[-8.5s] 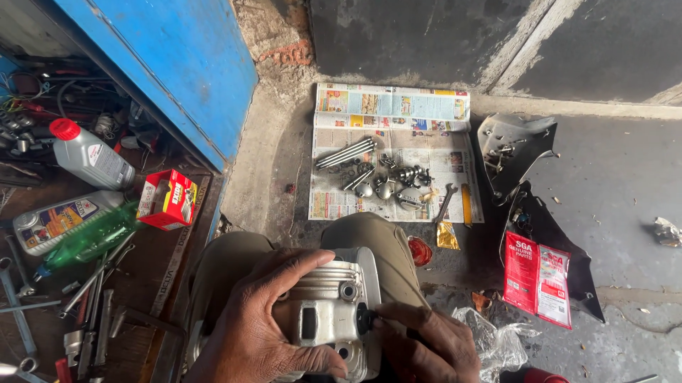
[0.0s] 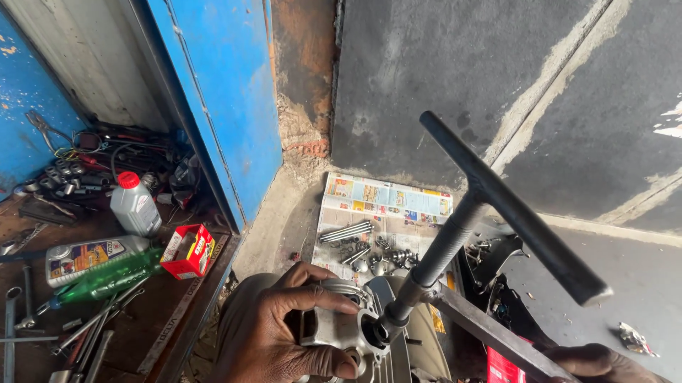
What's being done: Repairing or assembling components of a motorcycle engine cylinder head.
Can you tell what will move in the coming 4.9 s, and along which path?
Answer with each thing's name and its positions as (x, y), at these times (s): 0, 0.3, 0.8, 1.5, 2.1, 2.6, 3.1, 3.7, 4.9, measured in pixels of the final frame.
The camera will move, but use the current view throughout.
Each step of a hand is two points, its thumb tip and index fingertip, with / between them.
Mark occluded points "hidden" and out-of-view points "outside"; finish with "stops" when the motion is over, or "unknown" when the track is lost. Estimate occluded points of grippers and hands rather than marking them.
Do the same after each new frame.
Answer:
T-handle valve spring compressor: (424, 285) (436, 299) (439, 327) (433, 326) (432, 328) (433, 327) (422, 323) (417, 316) (429, 348)
left hand: (353, 375)/(353, 317) (360, 382)/(360, 321) (356, 382)/(358, 324) outside/(363, 329) outside/(361, 328) outside/(361, 331) outside/(356, 329) outside/(354, 328) outside/(342, 329)
right hand: (675, 335)/(650, 334) (589, 369)/(566, 366) (581, 349)/(556, 328) (481, 333)/(493, 296) (498, 334)/(492, 289) (506, 338)/(492, 293) (478, 321)/(476, 297) (466, 318)/(488, 314) (505, 328)/(500, 297)

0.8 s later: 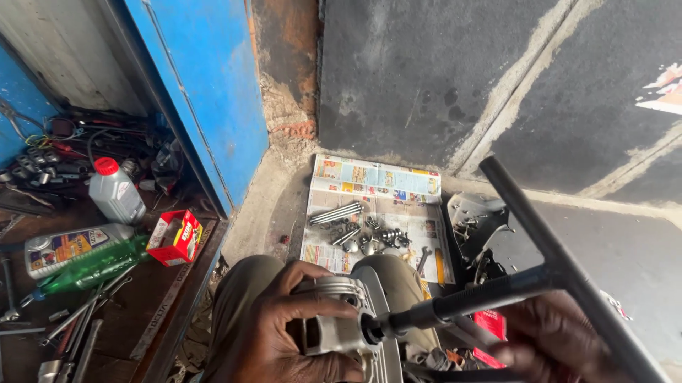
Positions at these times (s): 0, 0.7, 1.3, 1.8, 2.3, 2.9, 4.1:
T-handle valve spring compressor: (437, 312) (436, 316) (434, 316) (434, 316) (423, 312) (418, 306) (426, 333)
left hand: (356, 374)/(356, 313) (367, 382)/(361, 318) outside/(359, 318) outside/(359, 321) (356, 379)/(354, 318) (355, 379)/(351, 317) (342, 379)/(340, 319)
right hand: (578, 330)/(553, 309) (486, 322)/(496, 284) (503, 322)/(493, 275) (511, 326)/(494, 279) (482, 310)/(478, 284) (470, 308)/(490, 301) (503, 311)/(497, 280)

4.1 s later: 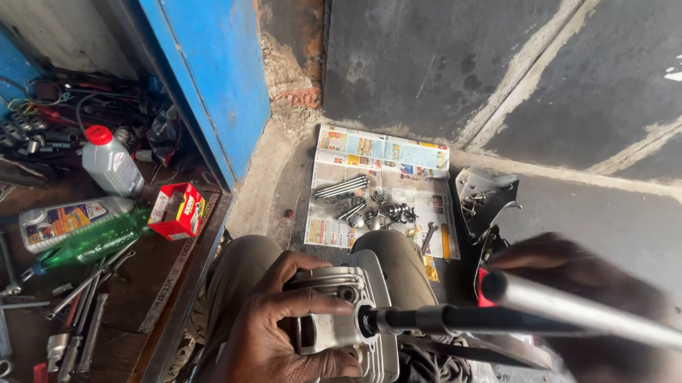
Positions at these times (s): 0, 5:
silver finned cylinder head: (339, 319) (326, 310)
T-handle valve spring compressor: (437, 319) (429, 295)
left hand: (350, 372)/(346, 308) (339, 350)/(332, 294)
right hand: (521, 298)/(515, 264) (570, 224)/(561, 214)

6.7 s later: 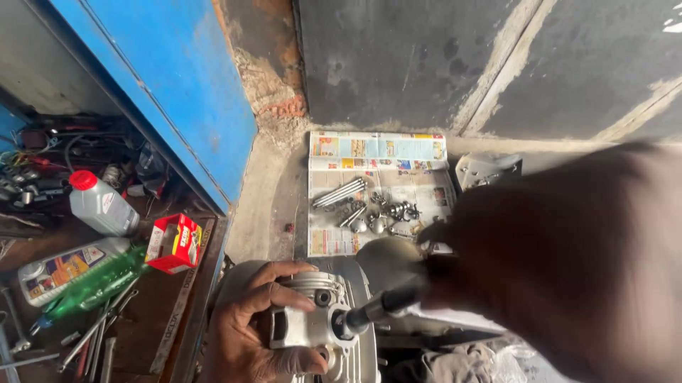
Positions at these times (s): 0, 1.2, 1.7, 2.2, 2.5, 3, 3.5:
silver finned cylinder head: (314, 324) (303, 320) (298, 323) (297, 326) (301, 326) (301, 324) (308, 327)
T-handle valve spring compressor: (400, 300) hidden (372, 283) (369, 284) (384, 283) (376, 282) (362, 284)
left hand: (321, 367)/(310, 313) (300, 356)/(302, 299) (298, 363)/(298, 303) (296, 364)/(297, 305) (301, 362)/(299, 304) (300, 363)/(300, 301) (298, 361)/(299, 298)

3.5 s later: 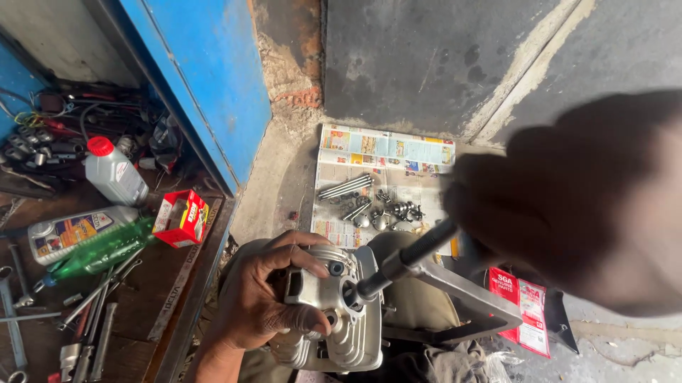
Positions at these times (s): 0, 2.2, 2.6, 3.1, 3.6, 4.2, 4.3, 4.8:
silver finned cylinder head: (330, 303) (380, 295) (344, 297) (341, 303) (347, 306) (354, 304) (352, 306) (355, 301)
T-handle valve spring compressor: (403, 262) (317, 304) (283, 334) (266, 353) (290, 361) stops
left hand: (321, 332)/(322, 277) (296, 288)/(328, 313) (305, 379)/(319, 344) (332, 325)/(311, 320) (345, 363)/(331, 329) (338, 342)/(304, 339) (340, 338)/(309, 339) (336, 345)/(308, 336)

